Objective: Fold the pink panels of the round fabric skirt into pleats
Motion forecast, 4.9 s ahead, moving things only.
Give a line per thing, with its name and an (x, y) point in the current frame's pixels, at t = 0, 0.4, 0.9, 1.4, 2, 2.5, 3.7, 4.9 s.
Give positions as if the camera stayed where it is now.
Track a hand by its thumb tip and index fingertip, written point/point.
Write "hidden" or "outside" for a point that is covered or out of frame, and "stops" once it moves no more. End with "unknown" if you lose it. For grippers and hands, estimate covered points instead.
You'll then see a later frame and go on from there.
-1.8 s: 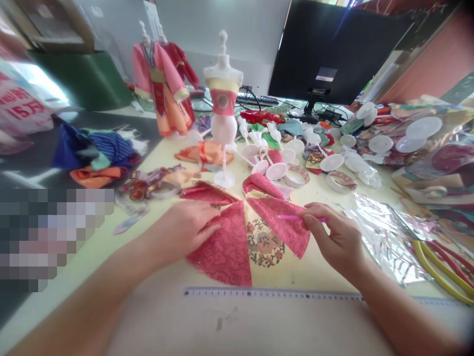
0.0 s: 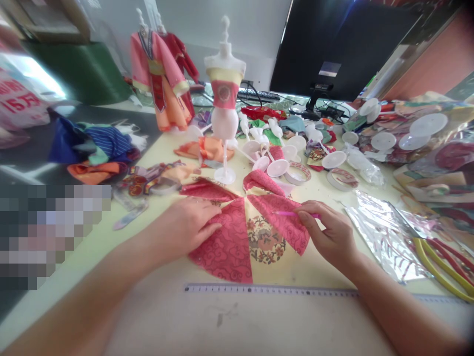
pink pen-like tool: (298, 215) (298, 214) (298, 214) (298, 213) (298, 231) (242, 301) (239, 293) (241, 294)
left hand: (220, 223)/(227, 215) (220, 223)/(227, 215) (220, 223)/(225, 216) (220, 224)/(223, 218) (220, 225)/(222, 225) (205, 252)/(205, 262) (205, 249)/(205, 257) (224, 269)/(213, 272)
right hand: (302, 214)/(296, 217) (301, 214)/(296, 217) (301, 215)/(296, 219) (303, 213)/(297, 217) (306, 235)/(296, 234) (262, 327)/(249, 320) (262, 317)/(251, 314) (262, 315)/(250, 315)

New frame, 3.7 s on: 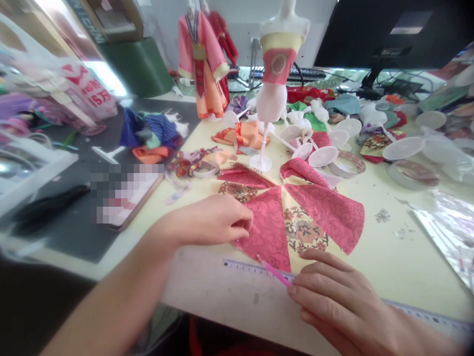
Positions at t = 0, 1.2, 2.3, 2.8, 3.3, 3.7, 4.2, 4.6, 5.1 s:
pink pen-like tool: (281, 278) (283, 279) (337, 251) (396, 202) (409, 183) (400, 184) stops
left hand: (244, 231)/(244, 238) (262, 252)/(251, 253) (265, 259)/(249, 245) (265, 255)/(251, 245) (263, 252)/(252, 243) stops
right hand: (310, 307)/(294, 300) (309, 305)/(293, 302) (355, 262)/(338, 256) (417, 199)/(403, 198) (412, 183)/(402, 185) (404, 182)/(394, 184) stops

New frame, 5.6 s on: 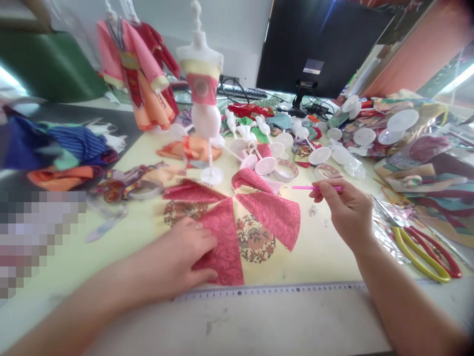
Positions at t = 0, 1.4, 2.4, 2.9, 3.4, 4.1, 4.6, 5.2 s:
pink pen-like tool: (316, 188) (270, 238) (263, 243) (261, 244) (261, 244) (271, 244) (272, 257) (271, 259)
left hand: (216, 271)/(202, 268) (220, 258)/(213, 263) stops
right hand: (321, 185)/(314, 188) (274, 229)/(270, 238) (268, 236)/(263, 244) (267, 237)/(261, 244) (268, 237)/(261, 242) (275, 238)/(270, 245) (273, 246)/(272, 260) (272, 250)/(272, 263)

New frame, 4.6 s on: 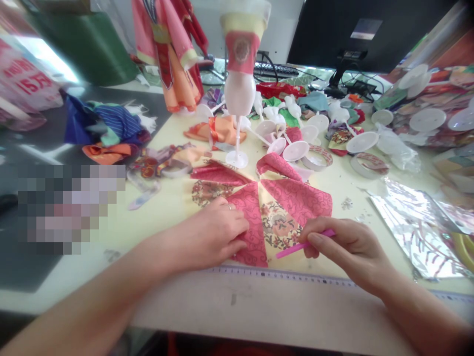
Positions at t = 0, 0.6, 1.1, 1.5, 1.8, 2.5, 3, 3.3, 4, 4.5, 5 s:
pink pen-like tool: (304, 244) (303, 246) (303, 246) (303, 247) (302, 247) (302, 249) (303, 250) (303, 249) (325, 228) (329, 220) (331, 188)
left hand: (248, 241)/(237, 245) (248, 241)/(238, 244) (247, 242)/(237, 244) (248, 241)/(239, 245) (253, 253)/(253, 261) (260, 258)/(262, 265) (260, 260)/(261, 268) (268, 274)/(261, 271) (270, 294)/(262, 275) (270, 295)/(266, 275) (226, 209)/(226, 201)
right hand: (307, 233)/(304, 247) (305, 237)/(303, 250) (303, 238)/(302, 250) (302, 239)/(300, 248) (302, 238)/(301, 249) (302, 241)/(302, 252) (303, 241)/(301, 252) (301, 240)/(299, 251) (330, 215)/(324, 225) (338, 207)/(329, 215) (332, 202)/(322, 198)

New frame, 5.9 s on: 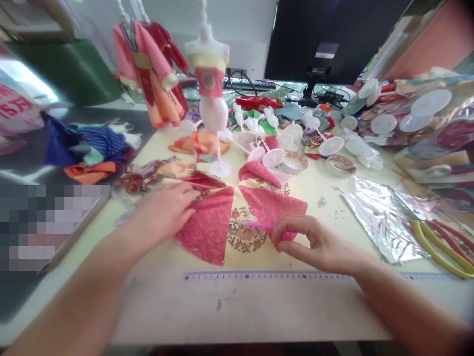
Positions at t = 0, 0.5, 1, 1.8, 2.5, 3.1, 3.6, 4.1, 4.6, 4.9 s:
pink pen-like tool: (270, 227) (284, 202) (332, 166) (356, 183) (352, 189) stops
left hand: (190, 205)/(202, 194) (221, 211)/(226, 200) (244, 247)/(252, 239) (243, 243)/(251, 237) stops
right hand: (283, 245)/(277, 247) (296, 226)/(286, 218) (339, 167)/(330, 163) (358, 166)/(359, 182) (353, 171)/(368, 186) (356, 169)/(369, 185) (351, 171)/(363, 186) stops

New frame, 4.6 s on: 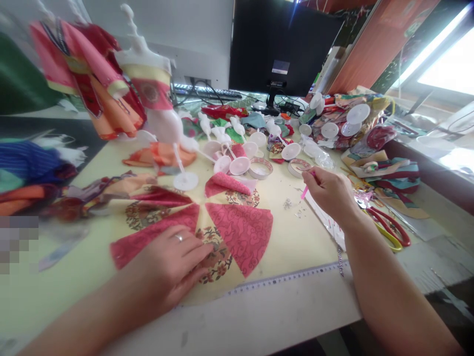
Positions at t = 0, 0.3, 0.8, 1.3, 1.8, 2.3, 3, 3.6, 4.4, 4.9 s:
pink pen-like tool: (306, 189) (306, 189) (306, 189) (309, 184) (283, 204) (239, 235) (234, 239) (234, 240) (234, 239) (240, 235)
left hand: (206, 263)/(217, 250) (207, 262)/(216, 251) (206, 262)/(216, 252) (205, 261)/(216, 250) (193, 246)/(203, 245) (190, 251)/(194, 257) (198, 255)/(199, 255) (206, 263)/(203, 259) (207, 266)/(206, 258) (206, 268)/(205, 259)
right hand: (306, 175)/(317, 187) (306, 175)/(317, 187) (306, 175)/(315, 188) (311, 171)/(314, 183) (289, 186)/(283, 199) (246, 228)/(240, 235) (240, 235)/(234, 239) (240, 238)/(233, 240) (239, 238)/(234, 241) (244, 232)/(238, 235)

